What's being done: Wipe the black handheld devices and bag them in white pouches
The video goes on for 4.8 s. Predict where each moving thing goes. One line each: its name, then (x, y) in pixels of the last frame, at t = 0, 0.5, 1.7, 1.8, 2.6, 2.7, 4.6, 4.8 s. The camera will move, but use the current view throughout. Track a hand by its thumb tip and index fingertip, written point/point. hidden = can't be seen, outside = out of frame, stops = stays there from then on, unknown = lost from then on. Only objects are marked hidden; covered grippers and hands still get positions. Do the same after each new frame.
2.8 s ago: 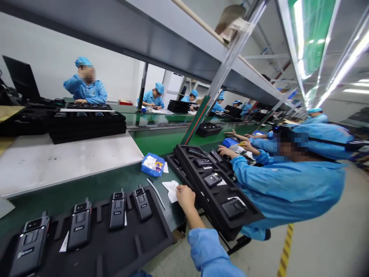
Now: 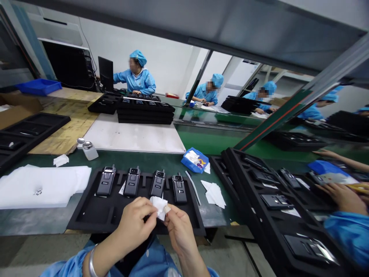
small white wiping cloth: (159, 207) (158, 211) (149, 220) (148, 218) (116, 219) (113, 216) (85, 144) (87, 147)
left hand: (154, 212)/(160, 215) (153, 203)/(154, 210) (143, 209)/(146, 202) (140, 208)/(142, 198) (116, 210)/(121, 207) (112, 208)/(117, 208) unknown
right hand: (165, 206)/(159, 205) (162, 208)/(157, 211) (162, 211)/(159, 208) (161, 211)/(159, 206) (120, 216)/(121, 212) (117, 212)/(121, 205) (88, 146)/(89, 148) (88, 147)/(88, 151)

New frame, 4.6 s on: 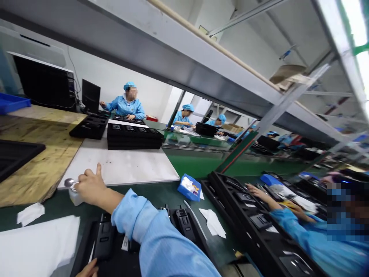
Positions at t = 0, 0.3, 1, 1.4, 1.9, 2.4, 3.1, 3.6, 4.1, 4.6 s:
small white wiping cloth: (75, 185) (77, 190) (75, 194) (76, 192) (78, 190) (76, 192) (81, 190) (84, 189) (140, 228) (139, 241)
black handheld radio device: (104, 237) (104, 237) (104, 237) (104, 237) (104, 237) (104, 237) (104, 237) (104, 237) (108, 225) (99, 270)

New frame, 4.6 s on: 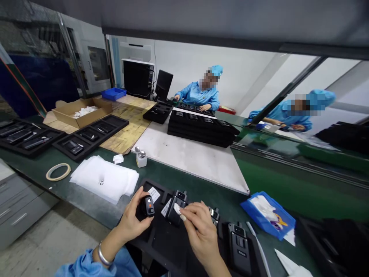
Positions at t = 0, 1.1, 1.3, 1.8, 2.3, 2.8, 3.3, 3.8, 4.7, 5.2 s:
small white wiping cloth: (178, 209) (143, 202) (150, 203) (156, 200) (144, 204) (159, 193) (154, 160) (141, 154) (214, 217) (182, 222)
black handheld radio device: (146, 207) (144, 210) (146, 211) (145, 213) (142, 212) (144, 207) (158, 186) (153, 190) stops
black handheld radio device: (176, 208) (176, 208) (176, 208) (176, 208) (176, 208) (176, 208) (176, 208) (177, 204) (180, 198) (173, 227)
left hand: (148, 214)/(141, 188) (146, 216)/(140, 190) (146, 217)/(140, 192) (145, 217)/(138, 192) (146, 216)/(139, 192) (146, 210)/(140, 187) (159, 189)/(155, 169) (147, 213)/(154, 203) (186, 202)/(181, 179) (175, 235)/(173, 203)
right hand: (186, 215)/(179, 211) (157, 205)/(147, 203) (161, 206)/(150, 204) (163, 204)/(151, 202) (159, 206)/(148, 203) (166, 193)/(158, 191) (158, 160)/(152, 159) (146, 156)/(139, 157) (225, 225)/(215, 216) (196, 226)/(184, 223)

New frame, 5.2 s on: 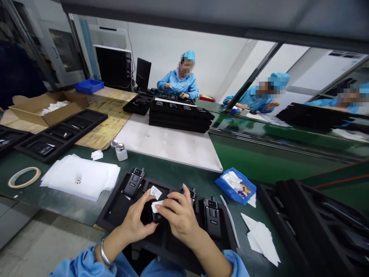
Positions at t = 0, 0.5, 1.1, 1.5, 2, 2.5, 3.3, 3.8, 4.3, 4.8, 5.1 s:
small white wiping cloth: (156, 206) (155, 200) (151, 205) (149, 204) (153, 205) (206, 226) (204, 217) (204, 223) (195, 230) (193, 229) (193, 214)
black handheld radio device: (151, 212) (148, 212) (148, 214) (148, 215) (148, 215) (161, 184) (159, 191) stops
black handheld radio device: (189, 196) (189, 196) (189, 196) (189, 196) (189, 196) (189, 196) (190, 222) (187, 229) (185, 232) (182, 230) (186, 234)
left hand: (153, 219)/(148, 191) (150, 220)/(145, 192) (150, 220)/(146, 192) (150, 220)/(146, 192) (151, 219)/(146, 193) (164, 185)/(158, 166) (190, 232)/(189, 198) (188, 238)/(188, 207) (188, 242)/(186, 207) (183, 239)/(180, 205) (184, 240)/(182, 208)
right hand: (169, 207)/(158, 207) (165, 204)/(154, 204) (165, 206)/(153, 207) (162, 206)/(152, 206) (165, 206)/(155, 207) (219, 233)/(208, 225) (218, 222)/(206, 216) (215, 224)/(202, 224) (205, 233)/(193, 232) (209, 231)/(196, 228) (198, 212)/(187, 212)

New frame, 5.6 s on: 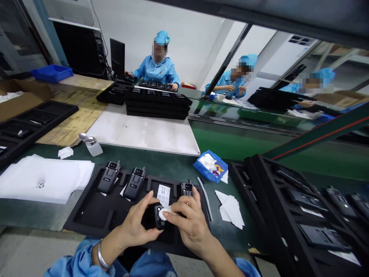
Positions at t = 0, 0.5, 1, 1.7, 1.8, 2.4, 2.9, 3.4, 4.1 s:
small white wiping cloth: (165, 213) (167, 214) (181, 209) (199, 213) (206, 214) (213, 218) (223, 220) (208, 228) (216, 221)
black handheld radio device: (155, 216) (155, 217) (154, 218) (159, 195) (161, 193) stops
black handheld radio device: (186, 190) (186, 190) (186, 190) (186, 190) (186, 190) (193, 203) (196, 221) (198, 230) (195, 227)
left hand: (158, 225)/(150, 193) (157, 226)/(149, 194) (157, 227)/(150, 195) (164, 200)/(158, 171) (167, 186)/(159, 162) (201, 192)/(191, 167) (194, 229)/(197, 193) (196, 239)/(200, 204) (193, 236)/(195, 199)
right hand: (177, 210)/(165, 212) (179, 213)/(166, 216) (192, 211)/(180, 210) (208, 219)/(200, 213) (212, 221)/(207, 215) (217, 221)/(213, 215) (233, 228)/(226, 219) (222, 234)/(207, 231) (229, 224)/(212, 223)

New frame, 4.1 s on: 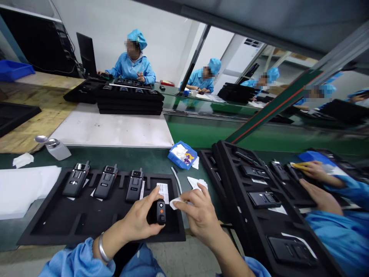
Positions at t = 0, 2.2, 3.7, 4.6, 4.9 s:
small white wiping cloth: (175, 203) (142, 191) (73, 170) (112, 169) (105, 171)
black handheld radio device: (158, 212) (160, 178) stops
left hand: (160, 222)/(158, 187) (80, 210)/(79, 195) (81, 214)/(78, 191) (92, 217)/(94, 197) (106, 219)/(108, 195)
right hand: (185, 204)/(172, 205) (144, 194)/(143, 189) (80, 167)/(77, 174) (119, 163)/(110, 169) (111, 171)/(106, 176)

